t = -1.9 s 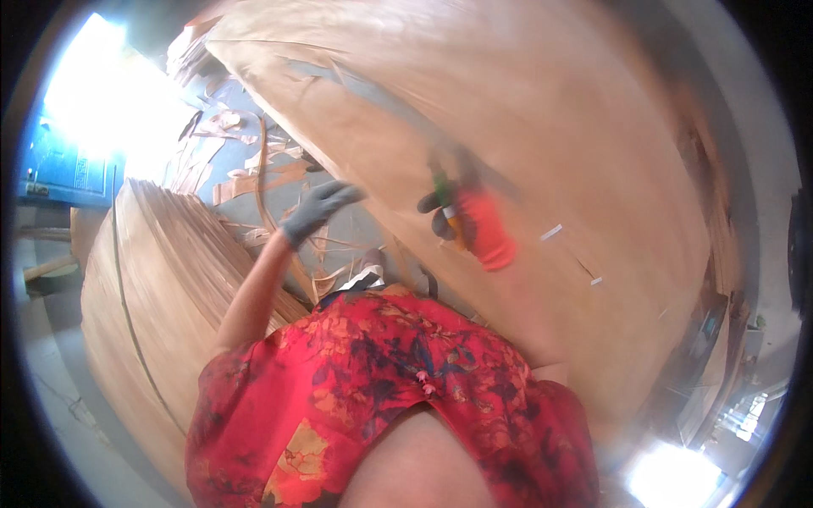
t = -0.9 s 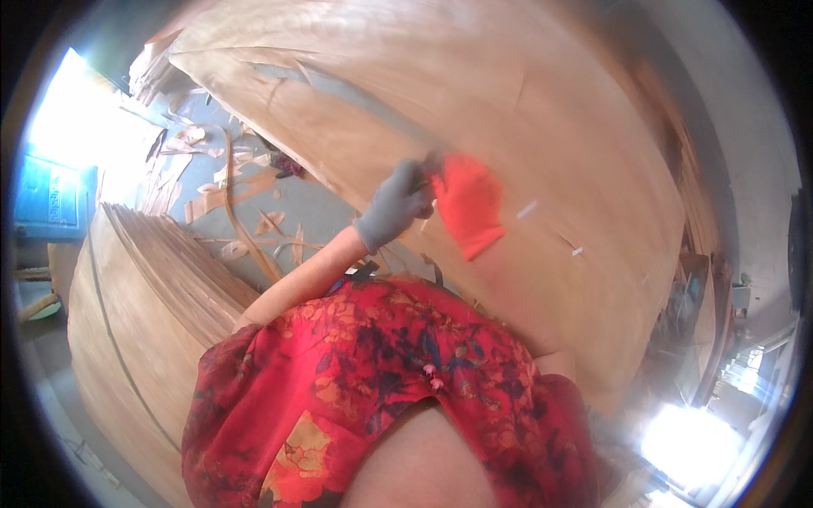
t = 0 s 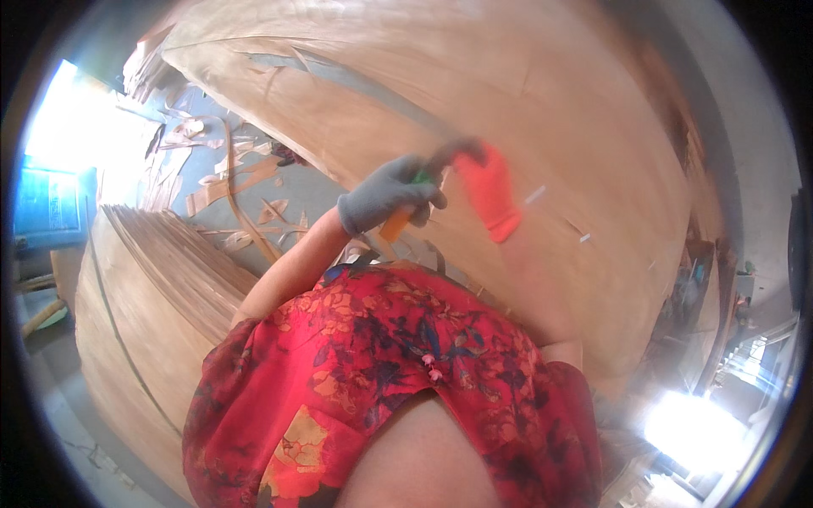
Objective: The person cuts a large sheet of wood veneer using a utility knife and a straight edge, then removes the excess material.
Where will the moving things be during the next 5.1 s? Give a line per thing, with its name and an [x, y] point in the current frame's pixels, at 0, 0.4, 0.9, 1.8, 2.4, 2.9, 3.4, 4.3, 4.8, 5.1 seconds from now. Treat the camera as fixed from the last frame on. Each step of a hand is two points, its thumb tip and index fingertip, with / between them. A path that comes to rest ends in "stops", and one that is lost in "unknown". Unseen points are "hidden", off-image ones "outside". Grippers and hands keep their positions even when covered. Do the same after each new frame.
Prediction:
green and yellow utility knife: [414, 190] [413, 186] [421, 181] [388, 153] [404, 174] [419, 185] [420, 182] [413, 189] [363, 177] [378, 169]
left hand: [437, 188]/[439, 180] [436, 184]/[436, 175] [439, 174]/[433, 165] [414, 143]/[413, 130] [427, 161]/[438, 155] [429, 165]/[445, 174] [430, 165]/[446, 174] [407, 196]/[415, 197] [377, 187]/[383, 170] [400, 183]/[403, 161]
right hand: [453, 152]/[451, 153] [461, 134]/[458, 138] [433, 164]/[448, 154] [453, 154]/[455, 145] [449, 178]/[445, 160] [468, 126]/[459, 128] [462, 126]/[455, 128] [440, 156]/[426, 161] [422, 176]/[410, 179] [438, 173]/[425, 176]

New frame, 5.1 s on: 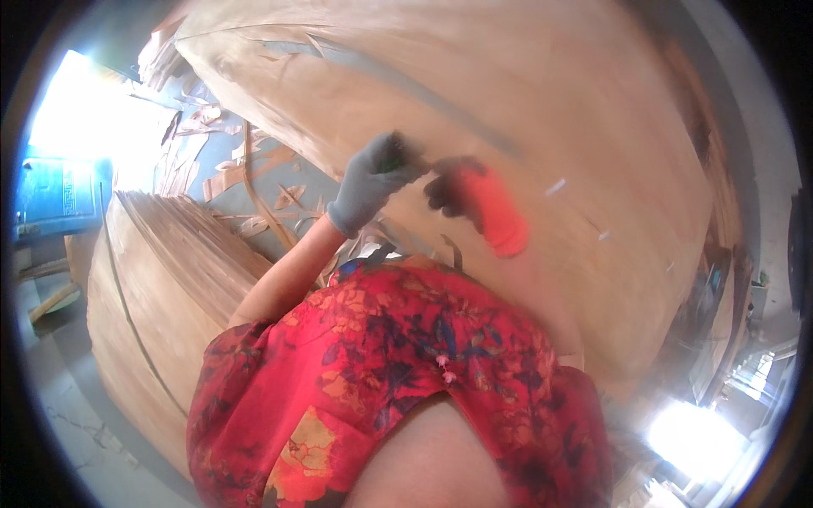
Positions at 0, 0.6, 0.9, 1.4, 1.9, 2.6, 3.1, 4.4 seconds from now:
green and yellow utility knife: [391, 156] [407, 177] [415, 171] [415, 168] [413, 181] [412, 183] [419, 162] [419, 157]
left hand: [414, 171]/[418, 148] [415, 157]/[433, 158] [419, 162]/[434, 157] [424, 160]/[433, 161] [427, 163]/[438, 144] [429, 164]/[437, 144] [426, 155]/[428, 133] [404, 162]/[434, 133]
right hand: [453, 162]/[440, 164] [469, 124]/[462, 126] [448, 119]/[447, 121] [440, 123]/[437, 125] [441, 128]/[434, 121] [454, 126]/[453, 115] [420, 152]/[440, 147] [425, 149]/[423, 161]

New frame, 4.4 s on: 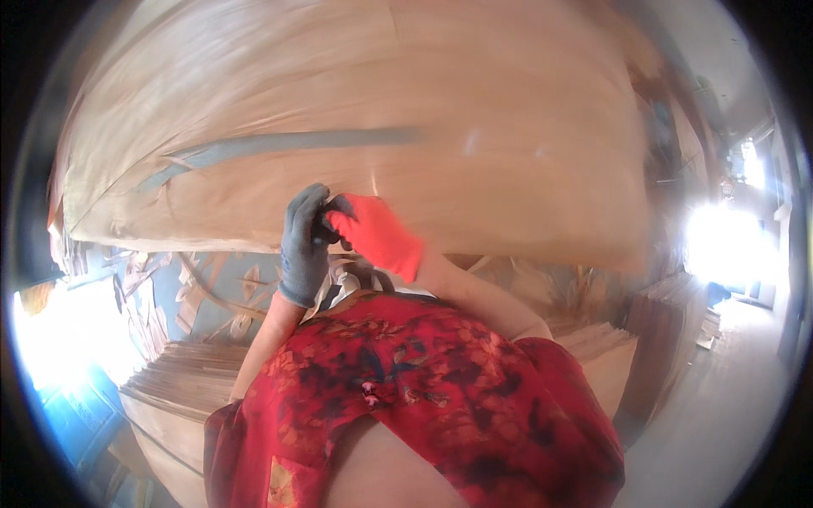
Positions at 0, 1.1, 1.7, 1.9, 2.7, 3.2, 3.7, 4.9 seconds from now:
green and yellow utility knife: [327, 222] [358, 124] [408, 48] [420, 50] outside [322, 36] [193, 159] [198, 162]
long wide veneer strip: [273, 102] [273, 102] [273, 102] [273, 102] [189, 60] [187, 100] [151, 122] [151, 122]
thin veneer sliver: [178, 161] [178, 161] [178, 161] [178, 161] [178, 161] [178, 161] [164, 194] [156, 192]
left hand: [318, 231]/[324, 193] [197, 185]/[182, 170] [133, 178]/[120, 163] [133, 176]/[121, 162] [145, 154]/[131, 133] [147, 211]/[141, 187] [163, 195]/[163, 183] [147, 196]/[156, 184]
right hand: [326, 216]/[332, 223] [344, 146]/[346, 137] [398, 61]/[411, 59] [406, 61]/[419, 58] outside [317, 44]/[319, 37] [201, 164]/[193, 154] [211, 162]/[196, 166]

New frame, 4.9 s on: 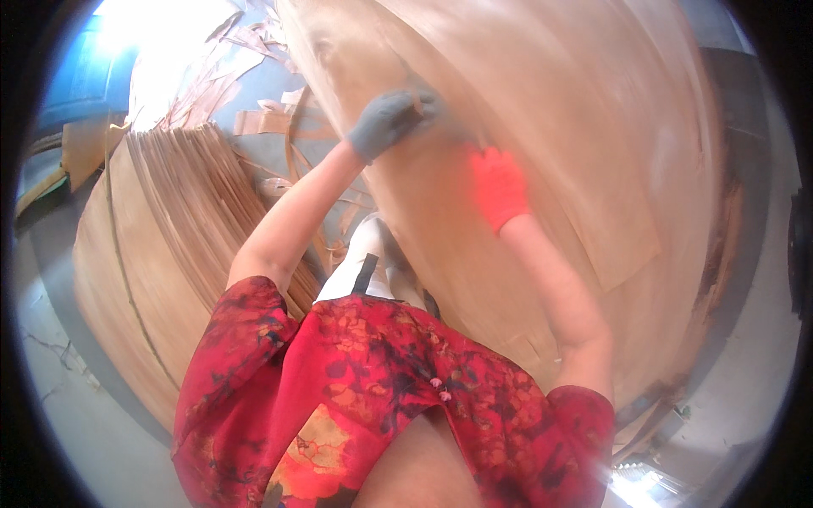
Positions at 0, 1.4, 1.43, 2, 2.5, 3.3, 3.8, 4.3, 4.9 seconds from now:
green and yellow utility knife: [475, 147] [479, 128] [472, 128] [489, 195] [535, 209] [592, 242] [602, 255] [597, 284] [580, 341]
long wide veneer strip: [540, 114] [540, 114] [540, 114] [540, 114] [540, 114] [536, 95] [578, 118] [606, 158] [585, 214]
left hand: [409, 94]/[428, 96] [345, 99]/[358, 77] [366, 98]/[381, 74] [434, 91]/[445, 69] [460, 131]/[480, 129] [398, 22]/[421, 5] outside outside [418, 52]/[437, 45]
right hand: [483, 169]/[469, 144] [478, 150]/[489, 111] [475, 146]/[485, 109] [490, 215]/[501, 184] [523, 208]/[539, 206] [582, 251]/[596, 231] [597, 257]/[604, 245] [599, 275]/[608, 269] [583, 332]/[582, 326]

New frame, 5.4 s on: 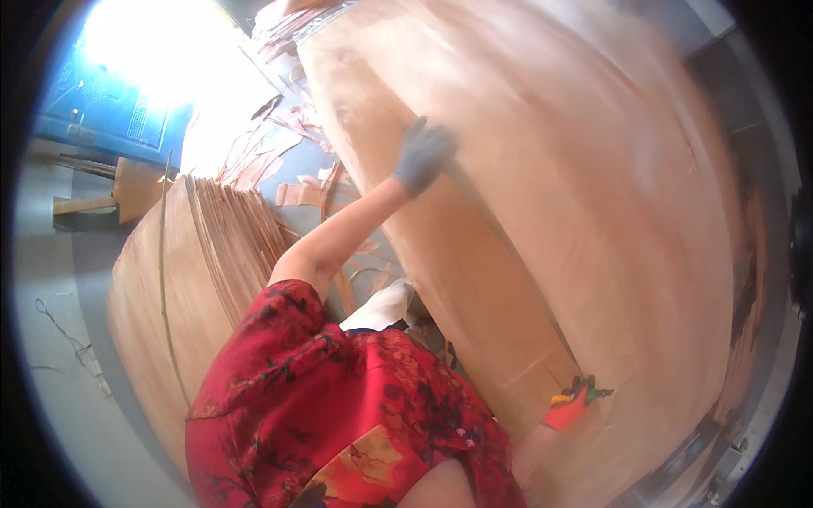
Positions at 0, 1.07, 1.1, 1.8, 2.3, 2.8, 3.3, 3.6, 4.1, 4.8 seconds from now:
green and yellow utility knife: [582, 395] [560, 373] [560, 372] [591, 407] [596, 387] [589, 363] [593, 361] [589, 362] [548, 262] [392, 105]
long wide veneer strip: [540, 216] [561, 280] [561, 280] [566, 285] [548, 260] [517, 194] [495, 198] [478, 194] [440, 153] [476, 211]
left hand: [450, 150]/[454, 147] [396, 137]/[406, 133] [395, 136]/[405, 132] [394, 139]/[401, 136] [384, 139]/[395, 135] [427, 130]/[433, 127] [409, 146]/[414, 140] [388, 108]/[395, 89] [378, 96]/[387, 75] [382, 96]/[389, 71]
right hand: [586, 386]/[591, 378] [558, 364]/[563, 357] [557, 363]/[563, 355] [587, 398]/[591, 400] [597, 382]/[594, 385] [580, 362]/[589, 359] [585, 362]/[592, 357] [580, 362]/[587, 356] [534, 266]/[561, 240] [391, 120]/[398, 99]

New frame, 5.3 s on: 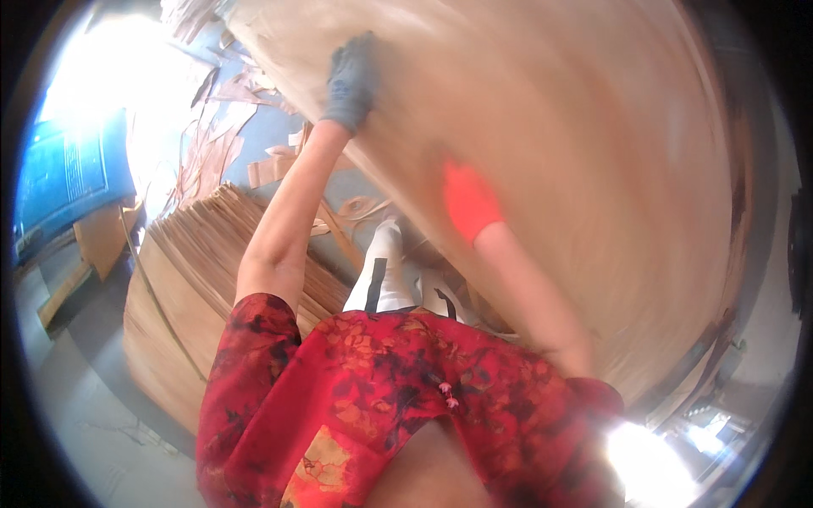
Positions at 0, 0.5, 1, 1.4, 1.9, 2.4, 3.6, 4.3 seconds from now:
green and yellow utility knife: [445, 159] [480, 203] [488, 208] [529, 240] [560, 273] [558, 272] [617, 324] [530, 118]
left hand: [367, 66]/[368, 35] [409, 96]/[412, 65] [476, 154]/[486, 125] [473, 148]/[483, 119] [469, 148]/[480, 121] [547, 225]/[561, 205] [546, 218]/[558, 198] [556, 239]/[568, 214]
right hand: [455, 182]/[441, 148] [493, 218]/[479, 191] [500, 230]/[486, 205] [534, 259]/[523, 239] [558, 292]/[553, 273] [559, 285]/[555, 277] [627, 333]/[622, 323] [536, 133]/[526, 107]

